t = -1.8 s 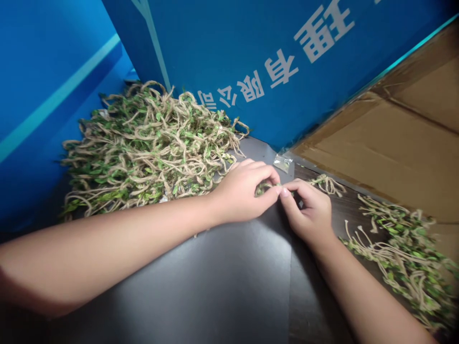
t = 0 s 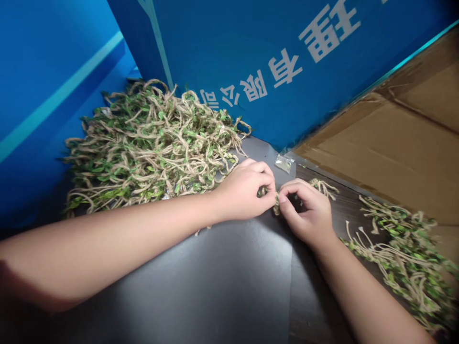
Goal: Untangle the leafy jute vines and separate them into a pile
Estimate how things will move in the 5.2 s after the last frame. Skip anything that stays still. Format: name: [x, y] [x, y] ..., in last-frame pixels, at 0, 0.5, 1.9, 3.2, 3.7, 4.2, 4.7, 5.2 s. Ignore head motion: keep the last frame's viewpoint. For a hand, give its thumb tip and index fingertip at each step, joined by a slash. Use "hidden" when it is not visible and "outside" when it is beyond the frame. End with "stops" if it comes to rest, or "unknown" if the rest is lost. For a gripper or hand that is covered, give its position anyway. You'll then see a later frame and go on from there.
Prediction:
leafy jute vine strand: [277, 203] [276, 206] [274, 211] [274, 210] [274, 211] [273, 209] [279, 204] [282, 200]
right hand: [280, 197]/[280, 201] [280, 199]/[282, 203] [276, 201]/[278, 205] [276, 198]/[279, 196] [278, 197]/[279, 200] [275, 196]/[276, 191] [282, 194]/[283, 190] [288, 191]/[286, 187]

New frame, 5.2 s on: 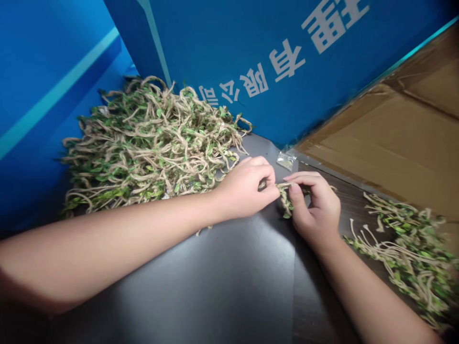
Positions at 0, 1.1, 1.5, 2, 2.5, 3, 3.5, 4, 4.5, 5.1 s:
leafy jute vine strand: [285, 199] [284, 195] [284, 195] [288, 194] [284, 197] [287, 200] [281, 183] [277, 185] [275, 184] [273, 180]
left hand: [272, 185]/[270, 191] [273, 186]/[269, 192] [271, 186]/[268, 192] [270, 186]/[269, 192] [273, 186]/[270, 192] [272, 186]/[269, 192] [280, 187]/[275, 186] [269, 181]/[270, 181] [270, 180]/[270, 180] [269, 176]/[270, 178]
right hand: [290, 189]/[288, 185] [287, 189]/[288, 172] [290, 187]/[289, 188] [310, 176]/[310, 172] [285, 189]/[285, 190] [304, 184]/[307, 179] [280, 190]/[277, 184] [285, 189]/[279, 175] [286, 189]/[277, 176] [284, 185]/[276, 177]

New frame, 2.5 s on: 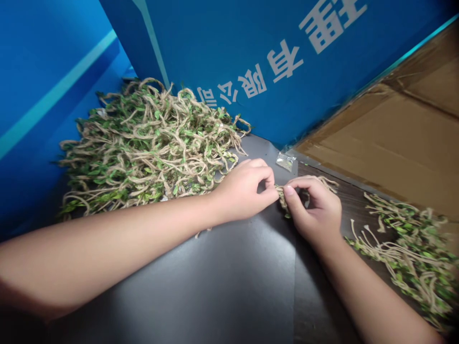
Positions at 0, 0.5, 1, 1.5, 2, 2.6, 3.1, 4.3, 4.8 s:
leafy jute vine strand: [283, 198] [287, 201] [280, 184] [276, 186] [275, 185] [273, 181] [274, 188] [277, 184] [274, 188]
left hand: [273, 187]/[270, 193] [271, 187]/[269, 193] [280, 188]/[274, 187] [268, 182]/[270, 183] [270, 182]/[269, 182] [268, 178]/[270, 179] [258, 175]/[273, 179] [277, 190]/[270, 195] [269, 191]/[267, 195]
right hand: [284, 190]/[284, 191] [303, 185]/[307, 180] [280, 191]/[276, 185] [285, 190]/[278, 176] [286, 190]/[276, 177] [283, 186]/[275, 178] [278, 194]/[272, 193] [285, 192]/[278, 198] [278, 194]/[276, 196]

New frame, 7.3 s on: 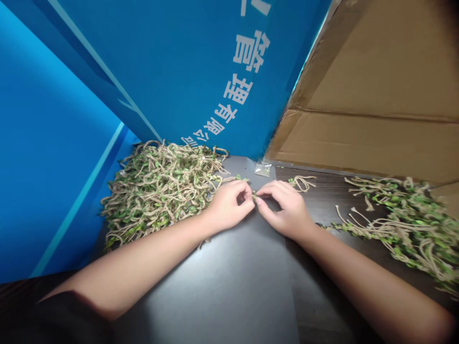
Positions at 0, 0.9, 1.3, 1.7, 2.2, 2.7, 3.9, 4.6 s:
right hand: [258, 200]/[259, 199] [261, 194]/[257, 195] [257, 198]/[256, 200] [258, 196]/[257, 199] [258, 196]/[257, 198] [262, 193]/[260, 196] stops

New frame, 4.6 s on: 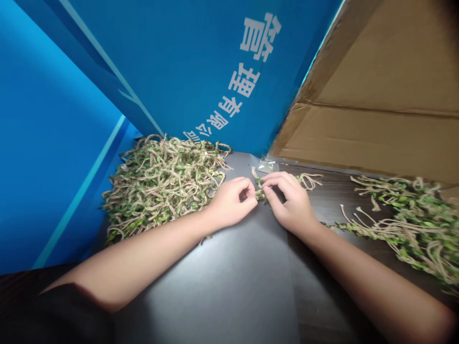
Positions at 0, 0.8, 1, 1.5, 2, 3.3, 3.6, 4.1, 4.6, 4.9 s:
leafy jute vine strand: [260, 191] [260, 193] [258, 192] [270, 196] [276, 198] [261, 187] [259, 185] [259, 186] [255, 184] [254, 182]
left hand: [252, 199]/[251, 201] [253, 197]/[250, 200] [252, 197]/[250, 201] [250, 198]/[251, 200] [251, 199]/[250, 201] [252, 199]/[252, 200] [251, 191]/[251, 194] [254, 190]/[257, 186] [246, 180]/[247, 179] [243, 180]/[249, 168]
right hand: [266, 189]/[265, 189] [261, 201]/[259, 198] [260, 203]/[260, 203] [281, 194]/[272, 193] [302, 189]/[291, 194] [271, 187]/[270, 187] [257, 198]/[257, 197] [262, 194]/[253, 193] [263, 192]/[260, 190] [262, 191]/[260, 188]

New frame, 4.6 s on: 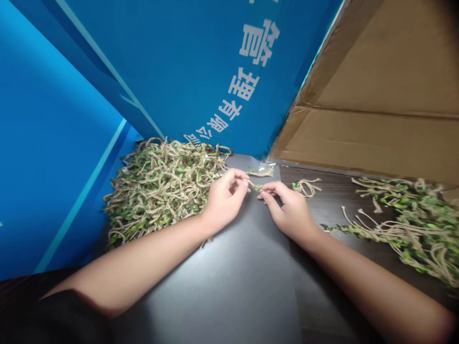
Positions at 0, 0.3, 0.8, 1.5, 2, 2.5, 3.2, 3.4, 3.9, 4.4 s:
leafy jute vine strand: [255, 186] [255, 184] [260, 190] [259, 189] [258, 191] [256, 188] [260, 195] [260, 195] [259, 196] [257, 192]
left hand: [247, 183]/[248, 181] [244, 182]/[250, 170] [263, 198]/[258, 199] [256, 191]/[255, 198] stops
right hand: [263, 194]/[260, 192] [262, 193]/[261, 190] [263, 196]/[263, 194] [262, 196]/[261, 199] [264, 198]/[264, 204] [261, 199]/[260, 198] [267, 196]/[267, 201] [267, 195]/[266, 196] [264, 194]/[262, 197] [262, 196]/[259, 194]

